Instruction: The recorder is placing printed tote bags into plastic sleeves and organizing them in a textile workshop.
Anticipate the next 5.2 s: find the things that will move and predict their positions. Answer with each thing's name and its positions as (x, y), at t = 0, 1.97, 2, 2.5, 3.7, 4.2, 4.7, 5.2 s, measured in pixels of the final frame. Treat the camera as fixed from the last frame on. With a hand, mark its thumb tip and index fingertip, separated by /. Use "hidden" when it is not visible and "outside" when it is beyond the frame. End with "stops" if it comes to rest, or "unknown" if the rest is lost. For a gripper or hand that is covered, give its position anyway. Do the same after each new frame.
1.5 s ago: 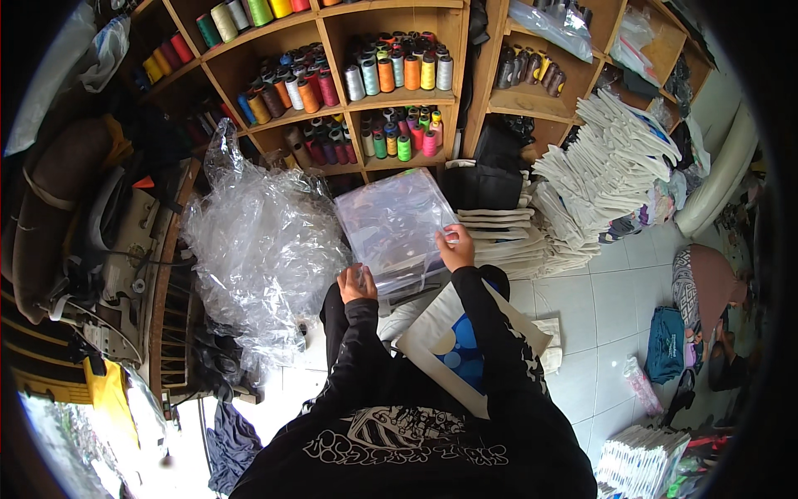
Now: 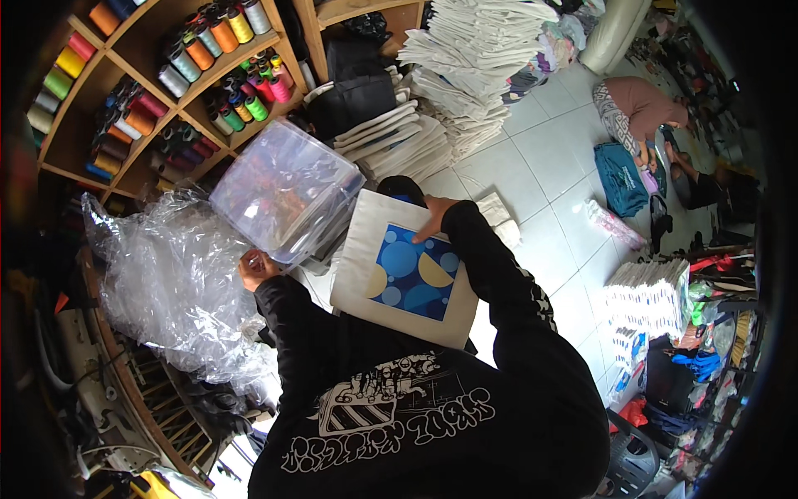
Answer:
cream tote bag with blue print: (409, 271) (415, 280) (415, 280) (419, 276) (405, 275) (405, 279) (393, 291) (392, 287)
left hand: (260, 253)/(255, 252) (263, 258)/(256, 258) (263, 258)/(256, 258) (265, 257)/(259, 257) (269, 258)/(263, 257) (285, 246)/(277, 252) (276, 226)/(273, 238) (278, 222)/(274, 234)
right hand: (417, 241)/(423, 198) (480, 271)/(452, 252) (478, 271)/(450, 252) (482, 272)/(481, 247) (463, 285)/(459, 250) (428, 253)/(428, 228) (413, 254)/(391, 239) (408, 252)/(396, 240)

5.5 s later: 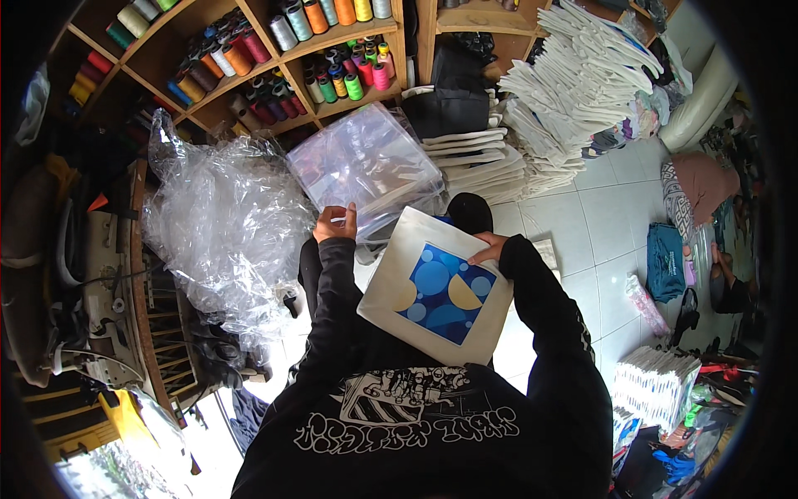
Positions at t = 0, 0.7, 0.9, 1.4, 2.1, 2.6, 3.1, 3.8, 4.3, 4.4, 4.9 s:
cream tote bag with blue print: (439, 289) (438, 266) (439, 267) (441, 269) (443, 263) (444, 261) (445, 260) (446, 261) (441, 258) (442, 257) (437, 265)
left hand: (353, 204)/(343, 213) (360, 230)/(347, 221) (361, 233)/(349, 224) (362, 237)/(353, 234) (361, 237)/(353, 236) (359, 237)/(358, 233) (352, 232)/(352, 230) (357, 237)/(357, 233) (359, 235)/(358, 230) (362, 235)/(360, 229) (353, 224)/(348, 220)
right hand: (470, 265)/(460, 246) (479, 252)/(473, 240) (480, 253)/(474, 242) (479, 256)/(484, 234) (398, 298)/(404, 278) (409, 294)/(405, 273) (419, 290)/(409, 268) (417, 291)/(409, 258) (426, 296)/(414, 268) (431, 293)/(415, 268) (461, 315)/(430, 286)

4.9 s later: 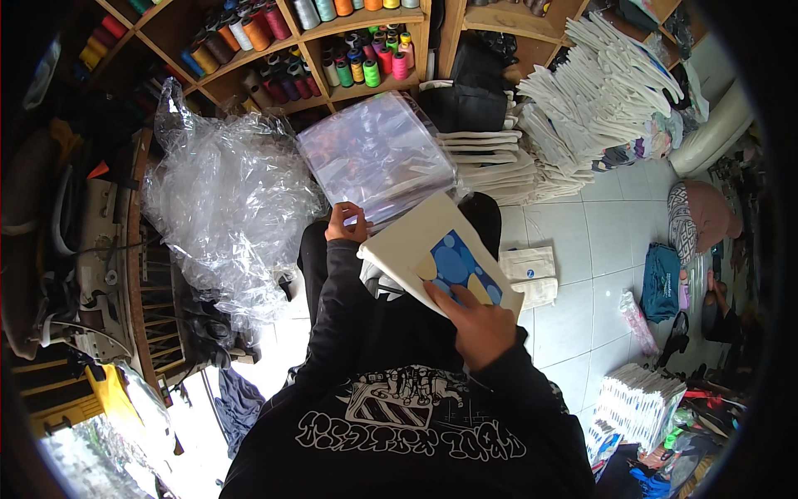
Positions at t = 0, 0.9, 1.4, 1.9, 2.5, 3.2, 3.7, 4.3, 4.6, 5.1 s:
cream tote bag with blue print: (446, 264) (533, 234) (519, 243) (515, 256) (489, 258) (470, 278) (466, 280) stops
clear plastic sleeve: (379, 160) (354, 43) (343, 99) (371, 148) (374, 155) (347, 136) (336, 93) (360, 137) (365, 143) (371, 157)
left hand: (361, 213)/(356, 209) outside (309, 170)/(299, 170) (333, 187)/(323, 182) (355, 191)/(344, 193) (320, 124)/(323, 112) (409, 150)/(404, 148) (408, 179)/(408, 179) (419, 187)/(419, 188) (440, 204)/(438, 195)
right hand: (465, 317)/(438, 286) (561, 287)/(568, 248) (549, 286)/(555, 249) (543, 294)/(549, 260) (526, 290)/(527, 253) (505, 296)/(505, 271) (502, 295)/(501, 270) stops

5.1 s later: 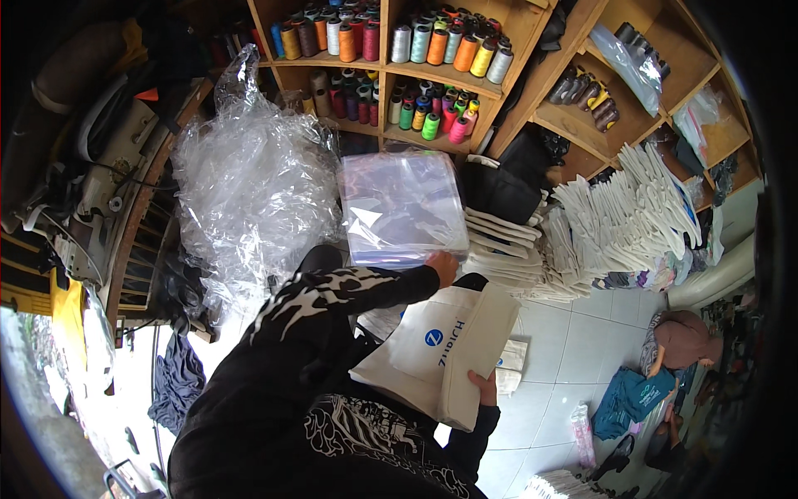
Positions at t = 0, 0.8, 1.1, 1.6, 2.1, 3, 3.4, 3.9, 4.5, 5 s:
cream tote bag with blue print: (443, 349) (443, 353) (440, 351) (447, 366) (452, 373) (427, 367) (415, 364) (416, 360) (409, 325) (406, 331)
left hand: (447, 274)/(448, 265) (421, 292)/(447, 271) (403, 322)/(391, 300) (421, 358)/(420, 344) (428, 334)/(439, 328) (437, 348)/(435, 304) (378, 393)/(393, 335) (380, 399)/(382, 332) (380, 355)/(383, 286) (378, 355)/(378, 287)
right hand: (470, 373)/(476, 351) (473, 376)/(482, 357) (469, 378)/(482, 361) (472, 399)/(483, 381) (482, 405)/(500, 387) (446, 394)/(466, 373) (435, 396)/(466, 363) (411, 409)/(468, 364) (404, 392)/(406, 365) (405, 392)/(396, 373)

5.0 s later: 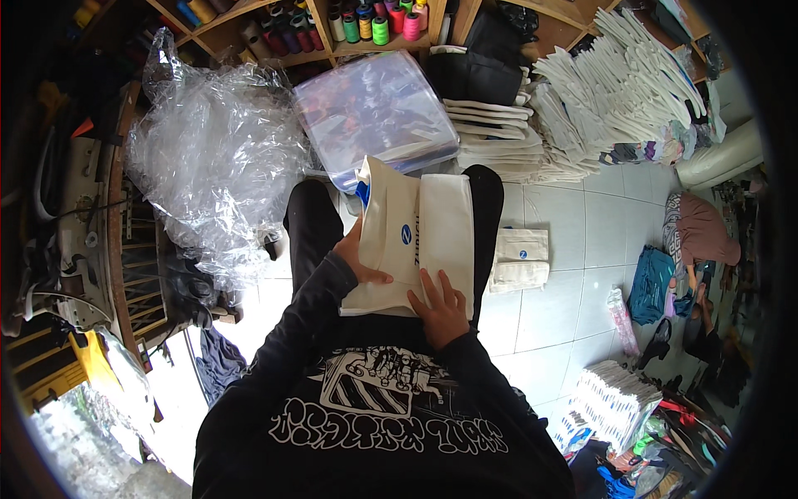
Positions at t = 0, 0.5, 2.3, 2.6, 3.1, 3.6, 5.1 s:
cream tote bag with blue print: (410, 243) (409, 243) (447, 244) (443, 244) (449, 253) (485, 271) (467, 267)
left hand: (388, 279)/(366, 206) (391, 283)/(364, 208) (448, 285)/(459, 244) (451, 270)/(465, 248) (415, 249)/(420, 238) (358, 183)/(366, 161) (363, 160)/(363, 154)
right hand: (429, 311)/(413, 293) (440, 324)/(425, 291) (454, 271)/(466, 259) (455, 272)/(460, 255) (468, 281)/(468, 263) (500, 306)/(500, 284) (483, 302)/(484, 277)

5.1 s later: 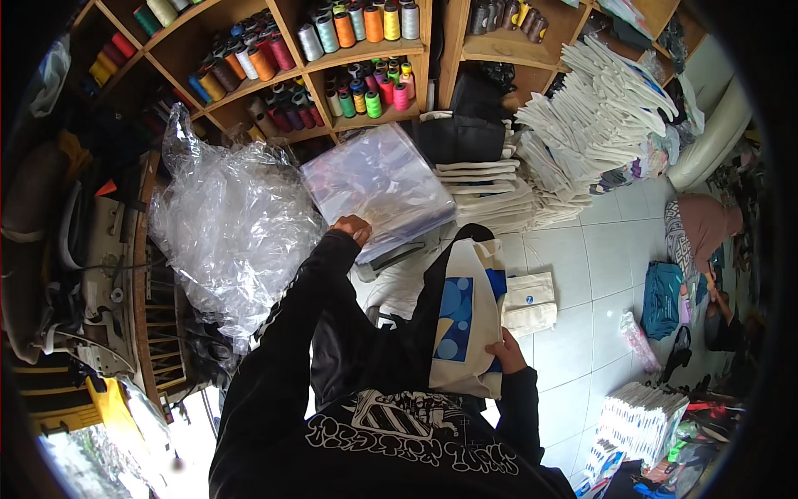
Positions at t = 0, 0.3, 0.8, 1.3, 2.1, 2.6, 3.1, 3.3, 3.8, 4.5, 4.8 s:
cream tote bag with blue print: (470, 318) (468, 318) (481, 310) (467, 315) (468, 319) (466, 319) (463, 318) (454, 304) (410, 289) (397, 277) (397, 277)
left hand: (369, 231)/(368, 225) (370, 224)/(369, 220) (351, 188)/(355, 184) (369, 199)/(370, 185) (391, 242)/(391, 227) (370, 222)/(368, 207) (367, 219)/(367, 213) (367, 214)/(365, 210) (374, 216)/(372, 214) stops
right hand: (487, 348)/(487, 326) (487, 348)/(488, 326) (500, 346)/(504, 312) (486, 352)/(490, 321) (486, 353)/(489, 323) unknown

